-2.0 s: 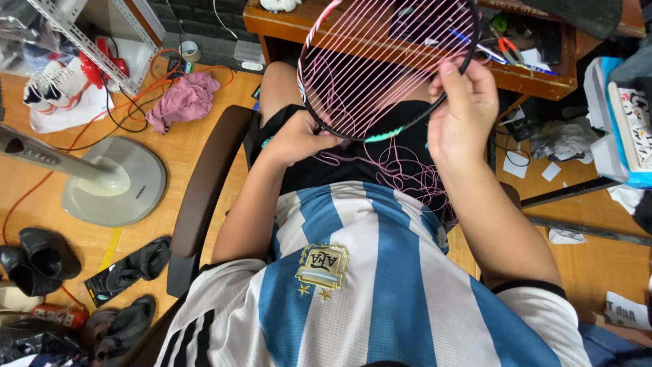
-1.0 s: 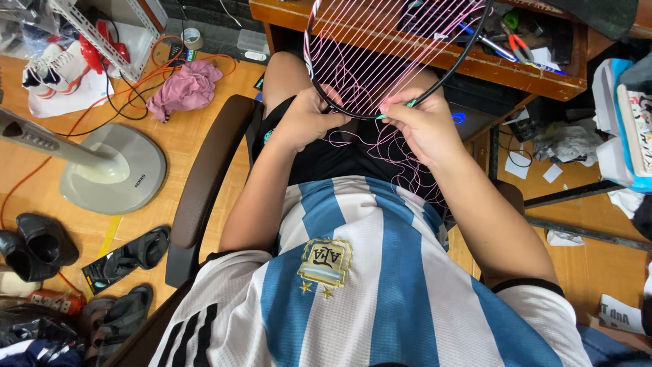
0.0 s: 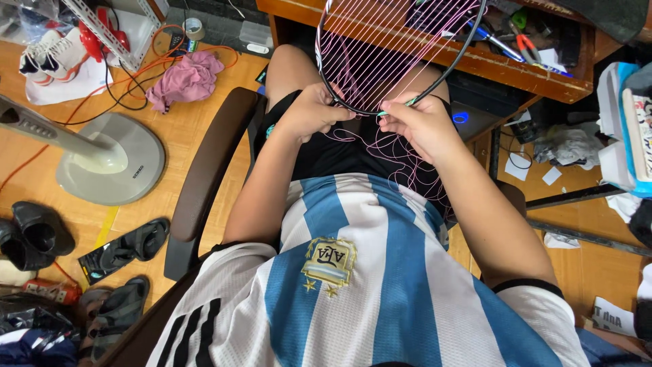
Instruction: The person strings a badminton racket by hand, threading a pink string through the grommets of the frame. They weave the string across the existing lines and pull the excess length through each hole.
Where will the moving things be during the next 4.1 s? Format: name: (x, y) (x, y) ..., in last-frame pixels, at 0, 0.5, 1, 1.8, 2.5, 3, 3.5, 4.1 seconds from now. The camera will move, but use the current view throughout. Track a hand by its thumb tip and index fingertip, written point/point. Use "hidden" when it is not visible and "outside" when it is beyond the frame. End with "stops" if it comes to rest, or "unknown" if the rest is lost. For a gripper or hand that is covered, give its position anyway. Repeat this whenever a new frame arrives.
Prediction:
badminton racket: (399, 33) (389, 28) (351, 10) (385, 29) (360, 19) (384, 22) (379, 25) (373, 24)
pink racket string: (399, 151) (404, 159) (400, 143) (374, 144) (377, 141) (377, 142) (368, 136) (372, 146)
left hand: (352, 115)/(353, 103) (349, 109)/(348, 98) (326, 89)/(329, 80) (341, 118)/(344, 111) (329, 106)/(331, 102) (341, 115)/(347, 106) (339, 112)/(343, 104) (337, 113)/(340, 104)
right hand: (389, 104)/(385, 106) (382, 117)/(381, 116) (461, 69)/(457, 71) (372, 123)/(370, 122) (375, 251)/(378, 248) (370, 118)/(370, 120) (361, 157)/(363, 162) (368, 140)/(392, 148)

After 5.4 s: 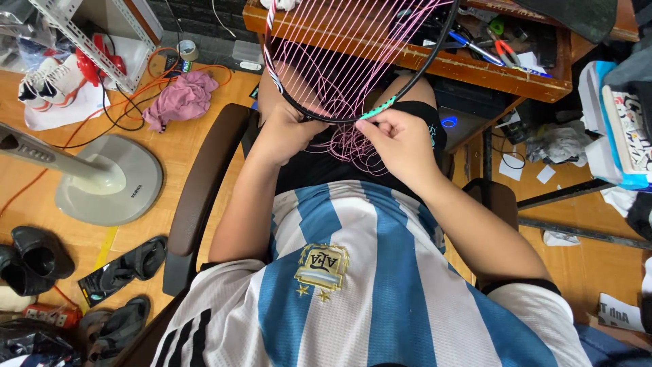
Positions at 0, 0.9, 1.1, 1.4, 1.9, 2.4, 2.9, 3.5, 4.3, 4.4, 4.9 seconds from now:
badminton racket: (359, 39) (336, 34) (321, 29) (332, 34) (359, 39) (329, 31) (323, 28) (348, 37) (318, 30) (304, 28) (314, 32)
pink racket string: (354, 145) (353, 131) (358, 143) (354, 138) (355, 149) (361, 138) (363, 129) (357, 136) (354, 124) (352, 129) (360, 126)
left hand: (328, 122)/(332, 113) (314, 112)/(315, 103) (312, 105)/(313, 96) (316, 113)/(318, 99) (328, 123)/(333, 109) (314, 106)/(314, 101) (311, 105)/(316, 97) (321, 118)/(326, 108) (309, 106)/(313, 103) (301, 97)/(306, 91) (306, 105)/(309, 95)
right hand: (357, 122)/(360, 122) (338, 176)/(339, 178) (347, 256)/(349, 257) (341, 194)/(360, 196) (354, 127)/(353, 125) (332, 193)/(334, 194) (342, 249)/(349, 249) (362, 126)/(362, 126) (333, 216)/(338, 218) (334, 242)/(342, 244) (350, 221)/(373, 218)

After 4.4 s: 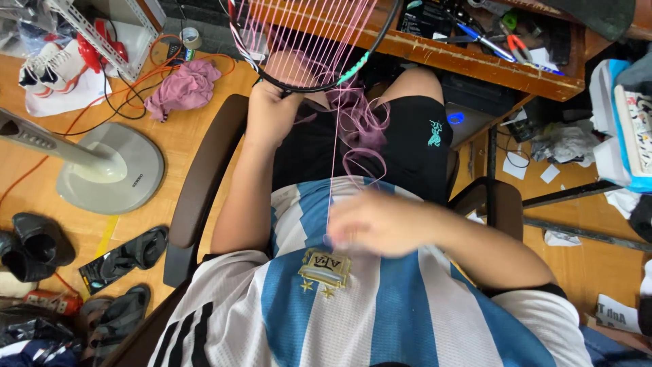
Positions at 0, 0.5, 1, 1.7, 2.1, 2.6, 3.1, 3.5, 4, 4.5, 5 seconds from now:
badminton racket: (312, 18) (322, 23) (367, 26) (349, 24) (371, 30) (366, 27) (379, 31) (352, 25) (319, 21) (360, 26) (344, 23)
pink racket string: (359, 124) (367, 121) (358, 132) (389, 139) (366, 149) (386, 154) (370, 162) (355, 148) (371, 128) (364, 132) (360, 126)
left hand: (307, 90)/(312, 84) (312, 99)/(315, 88) (330, 115)/(336, 105) (326, 114)/(333, 112) (338, 119)/(346, 117) (335, 119)/(344, 117) (340, 123)/(350, 122) (329, 111)/(337, 111) (319, 97)/(323, 100) (336, 111)/(344, 109) (326, 104)/(331, 103)
right hand: (337, 239)/(345, 241) (355, 219)/(378, 215) (367, 124)/(367, 123) (345, 192)/(360, 191) (372, 127)/(376, 127) (337, 230)/(343, 230) (382, 135)/(390, 129) (370, 159)/(367, 161) (375, 279)/(383, 277) (381, 128)/(393, 112) (370, 254)/(367, 258)

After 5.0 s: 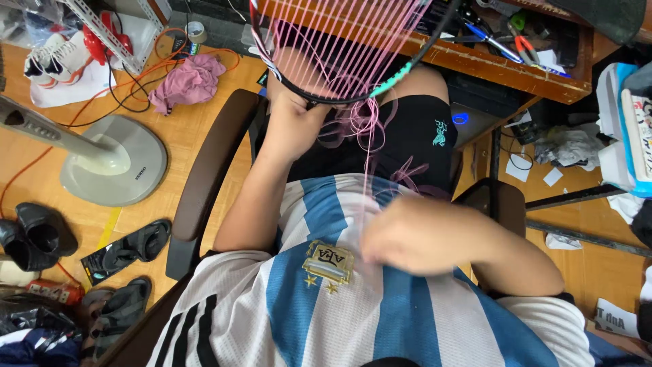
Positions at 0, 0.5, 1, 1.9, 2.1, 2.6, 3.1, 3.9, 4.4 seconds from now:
badminton racket: (352, 20) (370, 24) (370, 25) (377, 25) (355, 22) (338, 21) (376, 29) stops
pink racket string: (367, 124) (374, 137) (371, 127) (380, 145) (380, 131) (384, 146) stops
left hand: (331, 102)/(337, 100) (342, 110)/(351, 106) (341, 108)/(349, 106) (343, 113)/(351, 110) (335, 103)/(342, 96) (331, 95)/(333, 97) (342, 117)/(350, 113) stops
right hand: (374, 253)/(371, 256) (392, 124)/(407, 120) (376, 167)/(373, 165) (382, 119)/(386, 113) (377, 143)/(373, 144) (357, 233)/(367, 231) (378, 124)/(391, 117) (381, 122)/(389, 117) (387, 122)/(389, 120)

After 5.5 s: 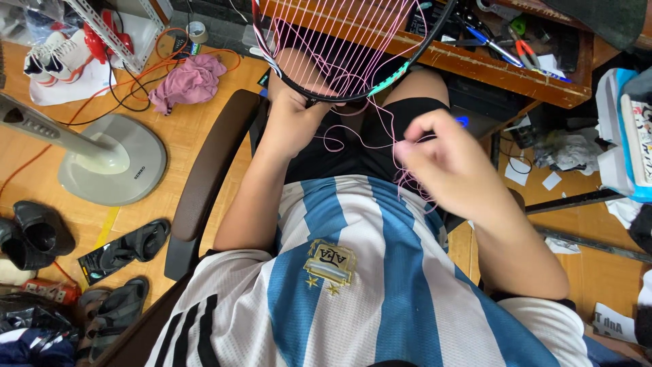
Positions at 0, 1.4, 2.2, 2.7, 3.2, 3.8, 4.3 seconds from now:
pink racket string: (397, 158) (390, 151) (393, 145) (384, 142) (416, 157) (410, 167) (412, 170)
left hand: (337, 98)/(340, 98) (331, 95)/(336, 96) (336, 99)/(341, 96) (336, 97)/(341, 97) (338, 100)/(343, 98) (335, 99)/(340, 95) (328, 93)/(329, 90)
right hand: (400, 155)/(409, 142) (401, 217)/(405, 178) (397, 125)/(405, 118) (384, 151)/(390, 152) (408, 131)/(410, 118) (414, 275)/(418, 273) (427, 313)/(431, 307)

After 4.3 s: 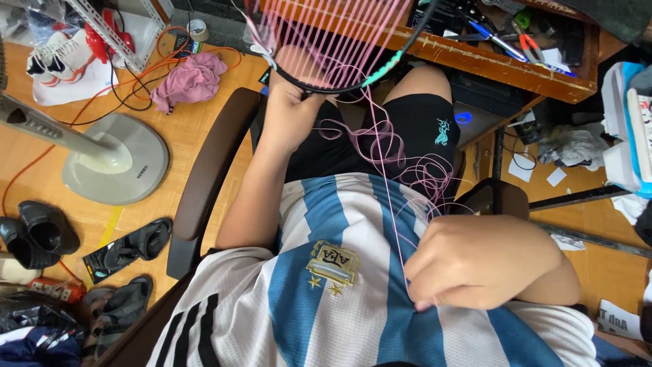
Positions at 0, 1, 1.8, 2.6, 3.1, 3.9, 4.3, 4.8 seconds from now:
badminton racket: (338, 16) (345, 18) (301, 13) (327, 16) (354, 17) (342, 19) (374, 24) (333, 17)
pink racket string: (412, 168) (412, 158) (391, 142) (395, 140) (376, 122) (399, 153) (396, 148) (392, 150)
left hand: (327, 91)/(329, 88) (331, 93)/(337, 89) (304, 80)/(307, 83) (318, 91)/(320, 85) (334, 96)/(340, 90) (328, 94)/(335, 91) (341, 108)/(350, 102) (320, 88)/(323, 77)
right hand: (426, 313)/(431, 307) (420, 108)/(428, 90) (387, 196)/(384, 198) (394, 147)/(404, 145) (382, 136)/(379, 136) (387, 229)/(387, 223) (390, 118)/(392, 110) (395, 124)/(393, 124)

